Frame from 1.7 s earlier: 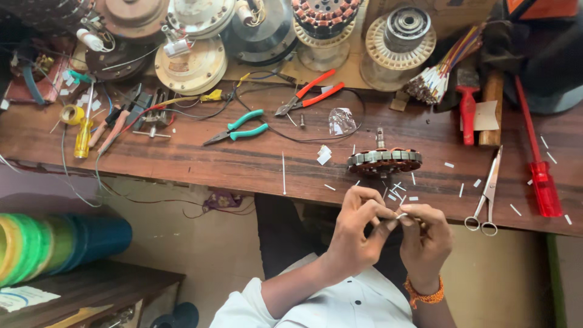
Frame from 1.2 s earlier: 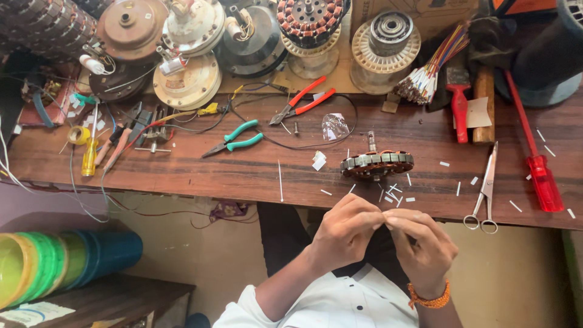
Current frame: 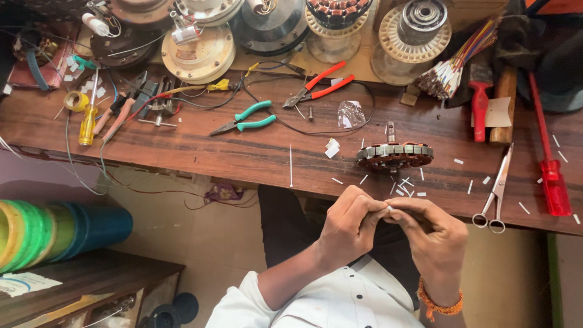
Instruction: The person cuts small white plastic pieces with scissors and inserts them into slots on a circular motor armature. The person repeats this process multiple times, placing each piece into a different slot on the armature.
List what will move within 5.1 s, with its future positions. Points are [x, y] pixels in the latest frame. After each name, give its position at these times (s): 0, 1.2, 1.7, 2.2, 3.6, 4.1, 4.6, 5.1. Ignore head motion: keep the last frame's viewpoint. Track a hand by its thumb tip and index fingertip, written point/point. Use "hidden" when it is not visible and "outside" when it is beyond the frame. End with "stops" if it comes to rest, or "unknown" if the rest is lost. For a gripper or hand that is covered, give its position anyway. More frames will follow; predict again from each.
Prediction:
small white plastic piece: [389, 209] [383, 231] [385, 229] [387, 227] [398, 228] [402, 229] [408, 229] [410, 231]
left hand: [384, 209]/[380, 206] [379, 243]/[381, 224] [371, 233]/[368, 223] [381, 232]/[385, 216] [372, 201]/[370, 191] [373, 200]/[370, 192] [368, 185]/[370, 175] [368, 183]/[370, 174]
right hand: [395, 209]/[395, 199] [394, 227]/[393, 225] [384, 228]/[383, 227] [398, 225]/[396, 224] [404, 229]/[402, 226] [407, 230]/[406, 227] [411, 231]/[411, 228] [413, 233]/[413, 229]

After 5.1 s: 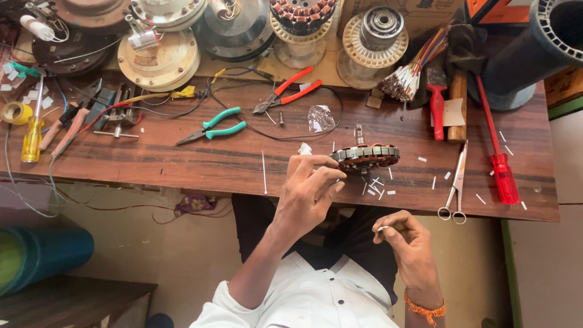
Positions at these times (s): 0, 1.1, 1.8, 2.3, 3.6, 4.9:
circular motor armature with copper windings: [364, 157] [364, 157] [368, 157] [370, 158] [378, 155] [369, 178]
small white plastic piece: [383, 229] [393, 226] [380, 161] [379, 163] [388, 159] [373, 187]
left hand: [340, 185]/[342, 176] [333, 190]/[335, 175] [368, 173]/[366, 143] [366, 166]/[369, 136] [382, 164]/[385, 143] [372, 187]/[366, 165]
right hand: [386, 230]/[385, 227] [396, 228]/[397, 224] [386, 160]/[387, 159] [390, 166]/[388, 162] [391, 167]/[389, 161] [370, 189]/[380, 165]

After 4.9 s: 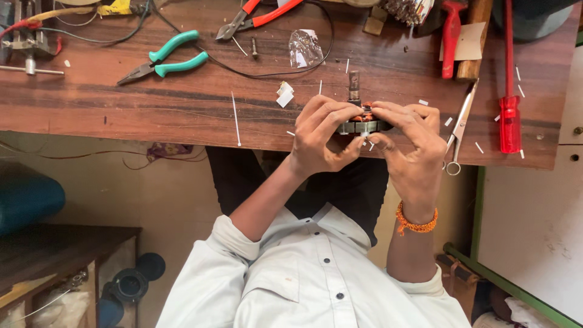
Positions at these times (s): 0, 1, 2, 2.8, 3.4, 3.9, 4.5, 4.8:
circular motor armature with copper windings: [361, 124] [356, 120] [361, 104] [366, 100] [355, 76] [358, 81] [381, 83] [365, 77]
left hand: [363, 134]/[358, 108] [349, 132]/[349, 94] [365, 116]/[369, 85] [365, 112]/[382, 86] [344, 100]/[355, 76] [347, 88]/[350, 77] [360, 92]/[381, 80] [364, 91]/[350, 31]
right hand: [362, 138]/[375, 108] [356, 125]/[375, 105] [379, 118]/[374, 107] [383, 109]/[388, 108] [371, 94]/[385, 87] [369, 96]/[390, 75] [384, 95]/[410, 69] [379, 85]/[394, 54]

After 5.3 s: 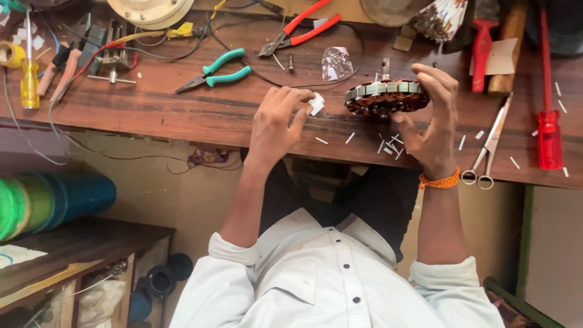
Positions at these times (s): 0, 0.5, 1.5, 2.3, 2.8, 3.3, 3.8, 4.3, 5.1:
steel scissors: [490, 146] [490, 146] [490, 146] [494, 164] [410, 213] [405, 210] [404, 210] [493, 212] [430, 217]
small white plastic piece: [316, 104] [322, 104] hidden [374, 178] [405, 184] [403, 181] [400, 177] [388, 179] [391, 194]
left hand: [308, 110]/[309, 95] [320, 114]/[316, 78] [278, 118]/[279, 120] [368, 176]/[374, 168] [405, 175]/[407, 175] [403, 172]/[405, 171] [401, 167]/[401, 169] [390, 176]/[400, 168] [381, 214]/[380, 207]
right hand: [392, 114]/[421, 75] [480, 109]/[481, 103] [506, 175]/[508, 175] [483, 201]/[513, 174] [378, 270]/[365, 232] [376, 267]/[367, 226] [375, 260]/[371, 238] [422, 240]/[419, 207] [382, 216]/[393, 207]

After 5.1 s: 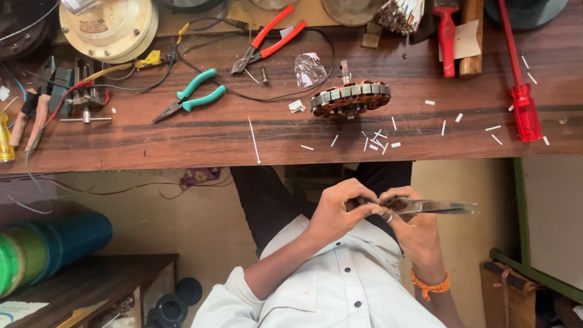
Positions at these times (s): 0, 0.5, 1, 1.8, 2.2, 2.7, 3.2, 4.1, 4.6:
steel scissors: [421, 207] [458, 193] [375, 214] [379, 207] [379, 208] [391, 199] [373, 212] [451, 160] [455, 122]
small white plastic piece: [381, 188] [384, 197] [367, 178] [368, 173] [367, 173] [363, 160] [366, 164] [355, 169] [370, 185]
left hand: [375, 209]/[373, 202] [379, 199]/[383, 185] [364, 172]/[366, 167] [365, 167]/[367, 166] [365, 166]/[368, 163] [353, 160]/[354, 156] [358, 164]/[359, 154] [348, 171]/[352, 157] [361, 184]/[363, 183]
right hand: [377, 210]/[386, 200] [390, 206]/[399, 192] [369, 273]/[355, 227] [375, 264]/[365, 235] [378, 264]/[371, 243] [379, 253]/[374, 235] [372, 265]/[361, 238] [456, 194]/[464, 168] [386, 184]/[382, 167]

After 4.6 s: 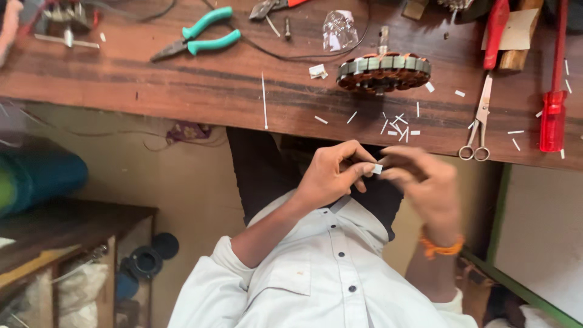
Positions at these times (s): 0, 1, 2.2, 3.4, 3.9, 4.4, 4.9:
small white plastic piece: [377, 169] [369, 162] hidden [374, 163] [375, 181] [417, 155] [429, 113]
left hand: [369, 167]/[370, 166] [365, 161]/[361, 161] [381, 171]/[385, 166] [368, 161]/[370, 151] [373, 185]/[374, 173] [379, 110]/[377, 68] [381, 98]/[389, 66]
right hand: [392, 171]/[391, 153] [370, 162]/[374, 155] [385, 171]/[396, 169] [374, 165]/[379, 156] [383, 182]/[383, 180] [422, 161]/[422, 151] [431, 109]/[442, 110]

